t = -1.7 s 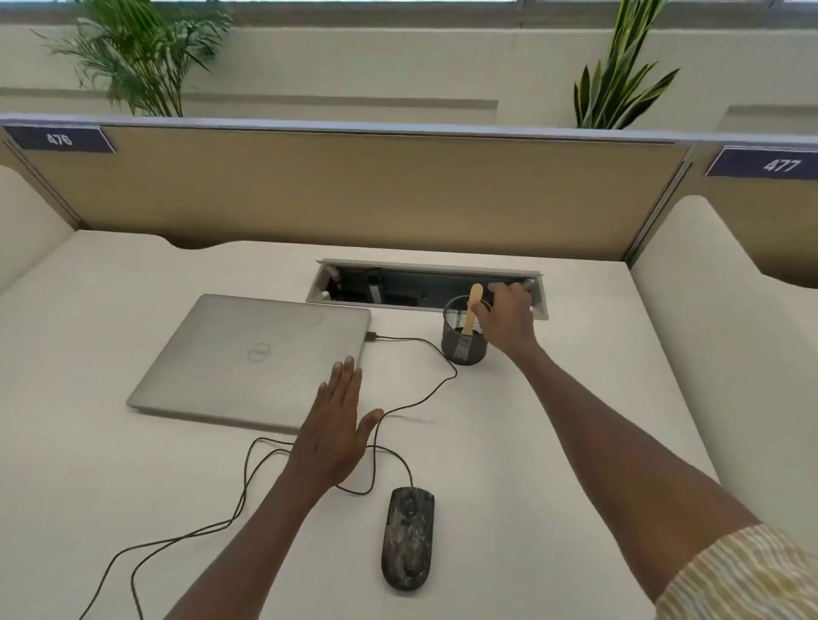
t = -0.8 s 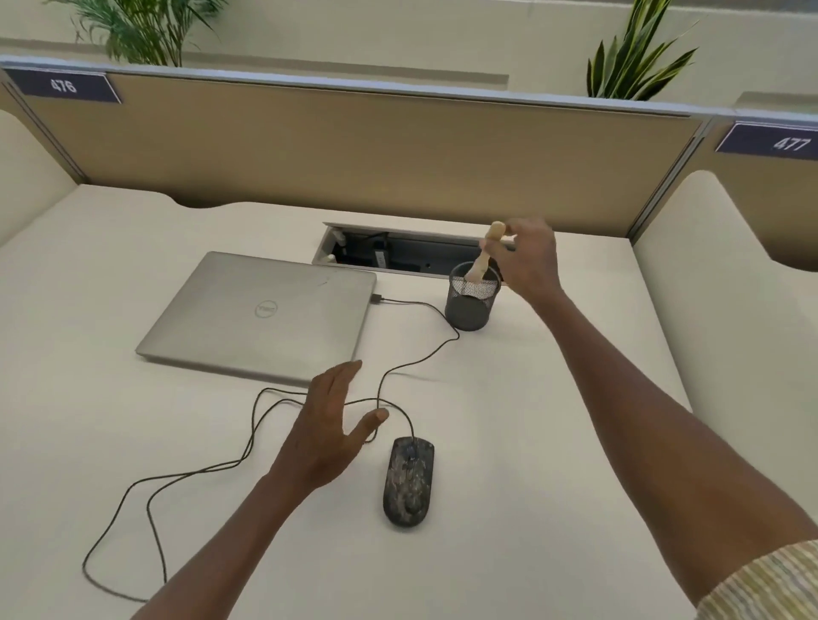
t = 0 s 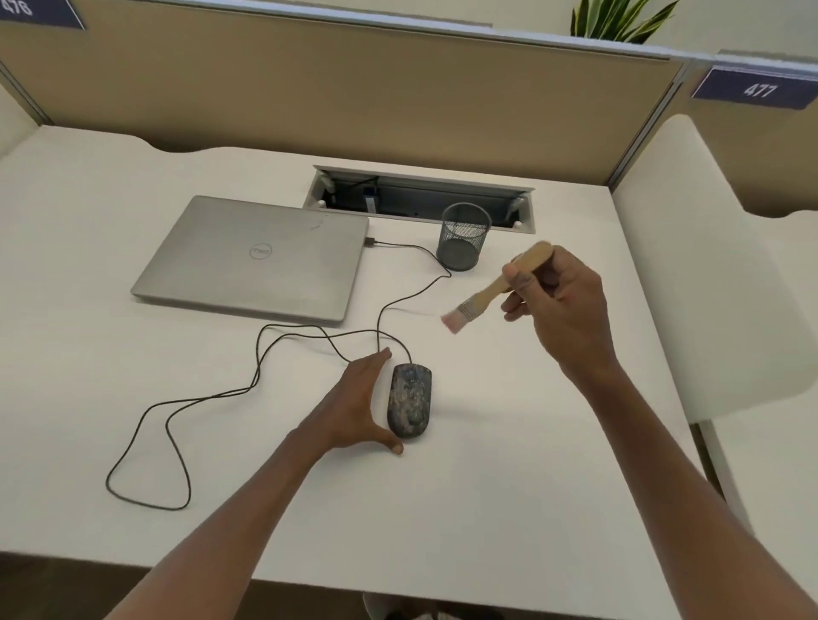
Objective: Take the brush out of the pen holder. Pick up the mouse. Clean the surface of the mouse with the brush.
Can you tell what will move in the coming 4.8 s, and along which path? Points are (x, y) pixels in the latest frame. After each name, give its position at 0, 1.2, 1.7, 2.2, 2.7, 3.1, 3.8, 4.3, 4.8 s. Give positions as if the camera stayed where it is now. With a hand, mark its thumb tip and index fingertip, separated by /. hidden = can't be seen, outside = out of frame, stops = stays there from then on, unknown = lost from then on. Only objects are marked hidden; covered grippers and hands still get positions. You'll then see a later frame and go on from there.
small wooden-handled brush: (496, 288) (508, 331) (522, 349) (520, 383) (530, 519) outside outside outside outside
dusty black wired mouse: (409, 400) (411, 400) (406, 398) (397, 432) (381, 545) outside outside outside outside
left hand: (408, 451)/(387, 352) (414, 447)/(400, 361) (409, 447)/(394, 361) (399, 495)/(381, 385) outside/(365, 485) outside outside outside outside
right hand: (510, 268)/(512, 274) (525, 313)/(525, 317) (539, 332)/(538, 337) (538, 373)/(541, 376) (551, 507)/(557, 506) outside outside outside outside

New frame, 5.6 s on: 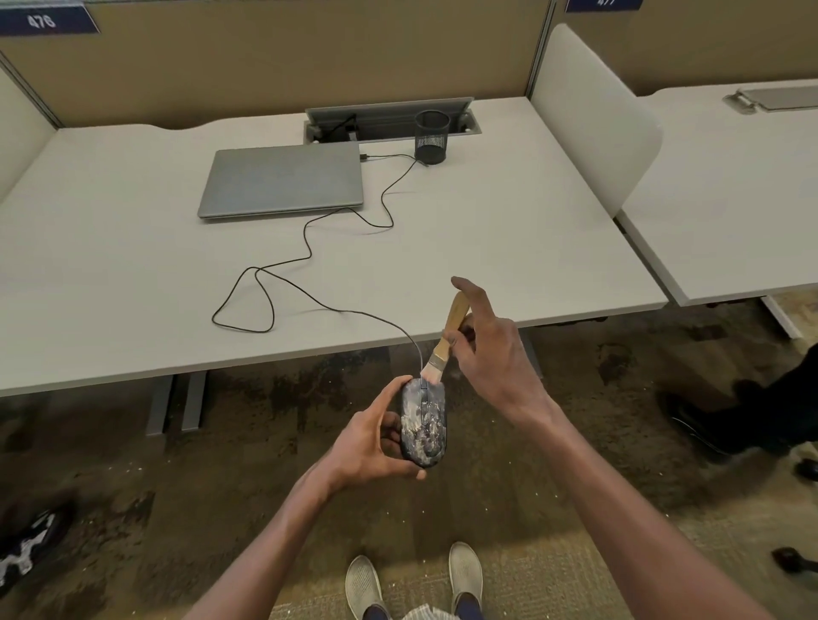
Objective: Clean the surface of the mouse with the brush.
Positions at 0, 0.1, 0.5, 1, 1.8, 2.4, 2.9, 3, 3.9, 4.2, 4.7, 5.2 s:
small wooden-handled brush: (446, 337) (441, 341) (447, 343) (446, 352) (441, 334) (453, 335) (455, 342) (468, 343) (462, 327) (440, 342) (431, 341) (434, 335)
dusty black wired mouse: (423, 422) (423, 422) (415, 420) (416, 417) (420, 415) (411, 408) (412, 404) (412, 406) (412, 406) stops
left hand: (423, 473)/(410, 375) (423, 473)/(410, 374) (417, 473)/(400, 375) (420, 469)/(400, 371) (421, 468)/(406, 371) (418, 461)/(397, 363) (419, 456)/(397, 361) (419, 459)/(395, 364) (419, 458)/(395, 361) stops
right hand: (448, 333)/(457, 275) (442, 338)/(451, 277) (448, 334)/(464, 277) (445, 343)/(463, 283) (442, 329)/(450, 277) (455, 327)/(472, 277) (456, 336)/(478, 287) (467, 336)/(488, 288) (463, 319)/(483, 272) (441, 334)/(460, 282) (431, 336)/(445, 280) (435, 328)/(449, 273)

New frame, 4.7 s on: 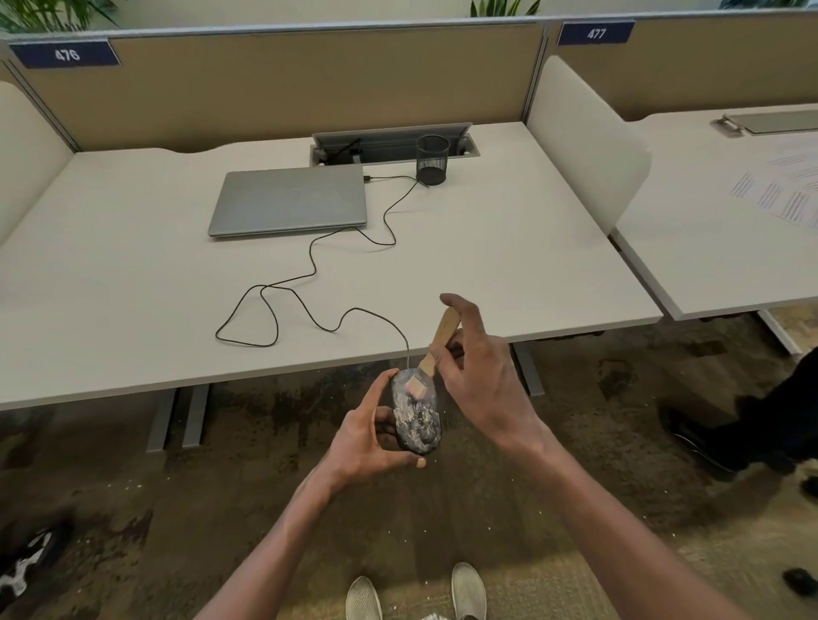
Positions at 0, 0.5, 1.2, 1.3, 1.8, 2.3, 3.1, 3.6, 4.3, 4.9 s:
small wooden-handled brush: (433, 352) (436, 346) (460, 346) (452, 350) (457, 355) (452, 362) (462, 369) (454, 373) (471, 368) (457, 391)
dusty black wired mouse: (417, 410) (416, 410) (411, 403) (412, 405) (412, 402) (414, 405) (412, 400) (412, 396) (407, 393) (401, 385)
left hand: (425, 461)/(397, 369) (425, 462)/(397, 368) (420, 458)/(392, 365) (420, 457)/(393, 365) (421, 456)/(391, 362) (422, 460)/(391, 367) (424, 453)/(388, 363) (423, 446)/(388, 359) (421, 444)/(381, 355) (418, 430)/(373, 348)
right hand: (433, 347)/(446, 293) (437, 339)/(449, 287) (461, 341)/(478, 301) (452, 345)/(470, 302) (459, 349)/(481, 314) (455, 356)/(478, 318) (462, 365)/(485, 327) (454, 369)/(479, 331) (470, 364)/(491, 328) (459, 390)/(473, 354)

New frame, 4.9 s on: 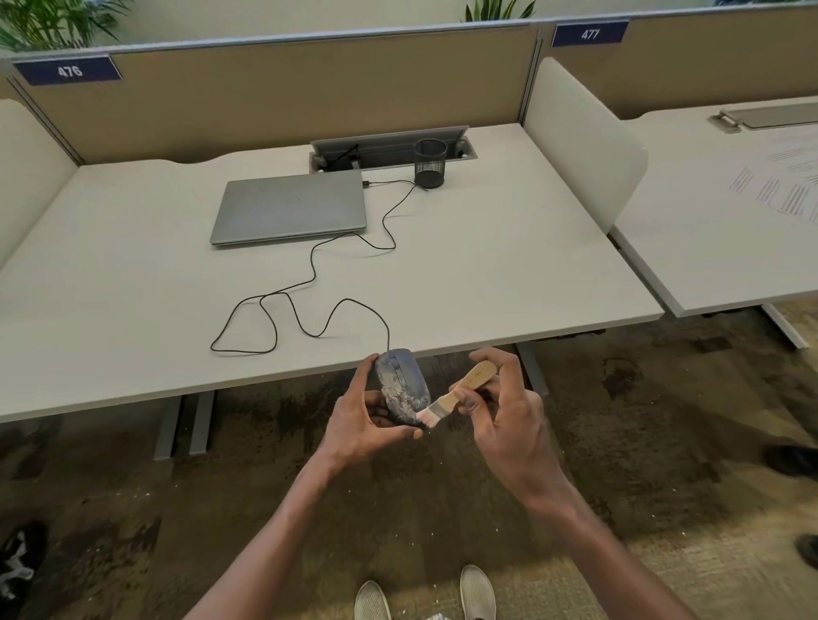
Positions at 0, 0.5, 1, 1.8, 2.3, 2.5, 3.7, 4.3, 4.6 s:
small wooden-handled brush: (458, 392) (471, 384) (467, 386) (468, 366) (466, 365) (469, 362) (447, 377) (433, 373) (428, 351)
dusty black wired mouse: (403, 387) (402, 388) (404, 389) (406, 396) (406, 392) (405, 391) (402, 391) (410, 400) (415, 408)
left hand: (420, 432)/(374, 352) (419, 436)/(374, 352) (421, 437)/(377, 353) (421, 445)/(382, 358) (421, 441)/(380, 355) (420, 439)/(379, 354) (419, 440)/(375, 355) (422, 454)/(382, 361) (424, 461)/(391, 367)
right hand: (459, 391)/(472, 355) (476, 388)/(489, 362) (472, 387)/(486, 360) (469, 364)/(487, 326) (469, 360)/(487, 325) (473, 361)/(487, 334) (454, 373)/(453, 353) (447, 364)/(433, 346) (443, 341)/(431, 323)

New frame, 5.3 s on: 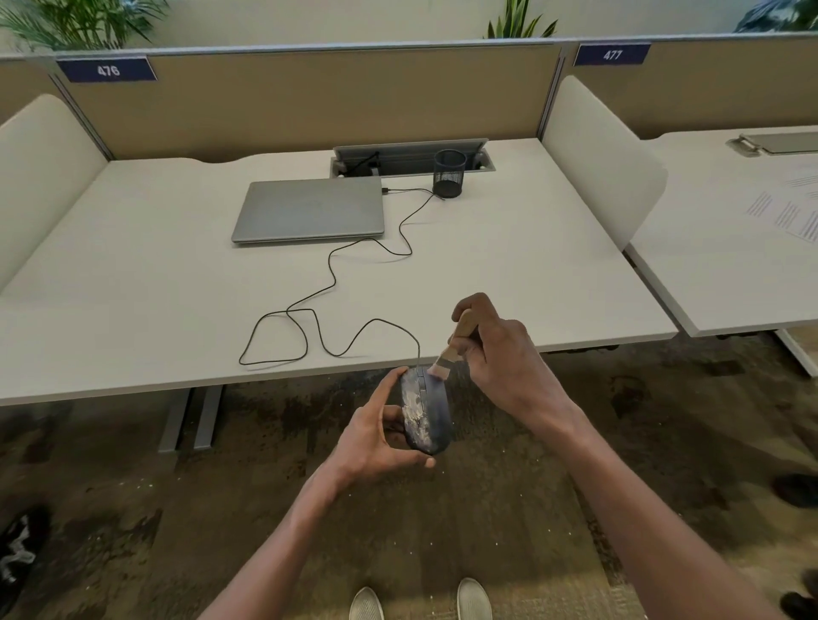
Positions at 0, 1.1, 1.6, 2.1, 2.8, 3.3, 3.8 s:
small wooden-handled brush: (454, 346) (461, 364) (462, 369) (465, 355) (458, 336) (449, 339) (470, 343)
dusty black wired mouse: (426, 410) (400, 369) (400, 371) (411, 390) (440, 399) (442, 400) (443, 393)
left hand: (433, 461)/(403, 367) (423, 413)/(374, 336) (420, 420)/(374, 338) (423, 441)/(386, 350) (448, 450)/(421, 348) (442, 456)/(420, 353) (471, 438)/(420, 381)
right hand: (461, 339)/(459, 317) (469, 371)/(469, 354) (475, 370)/(476, 351) (474, 354)/(483, 331) (467, 332)/(470, 320) (456, 335)/(458, 327) (482, 336)/(487, 333)

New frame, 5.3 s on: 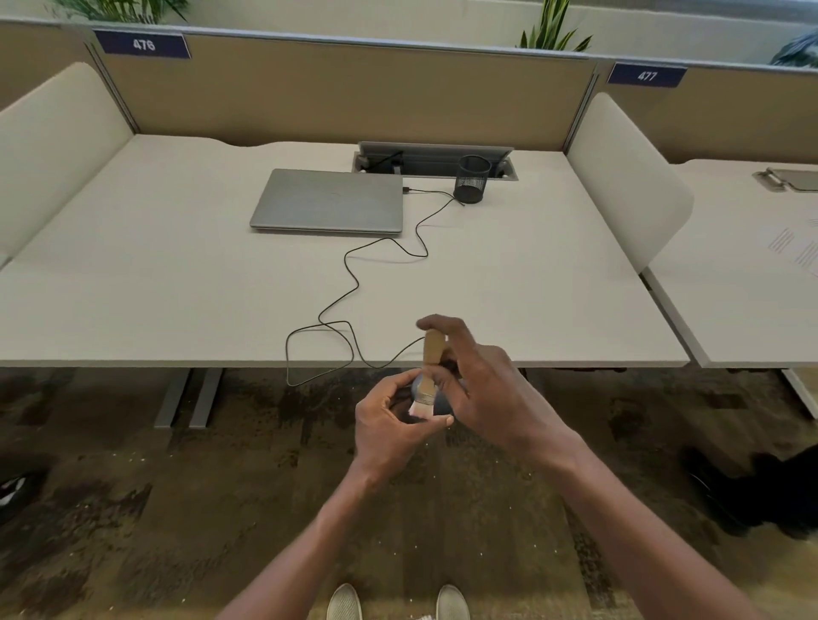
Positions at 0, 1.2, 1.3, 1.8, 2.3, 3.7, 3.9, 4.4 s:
small wooden-handled brush: (428, 373) (413, 336) (413, 348) (417, 338) (421, 339) (413, 347) (411, 343) (416, 336)
left hand: (447, 414)/(417, 372) (440, 424)/(408, 379) (439, 422)/(406, 376) (440, 423)/(409, 376) (440, 425)/(409, 377) (439, 435)/(408, 382) (439, 434)/(407, 381) (430, 432)/(398, 381)
right hand: (427, 370)/(420, 318) (414, 328)/(403, 282) (411, 338)/(397, 292) (420, 330)/(413, 292) (424, 332)/(419, 300) (419, 333)/(401, 314) (418, 331)/(395, 308) (428, 320)/(409, 300)

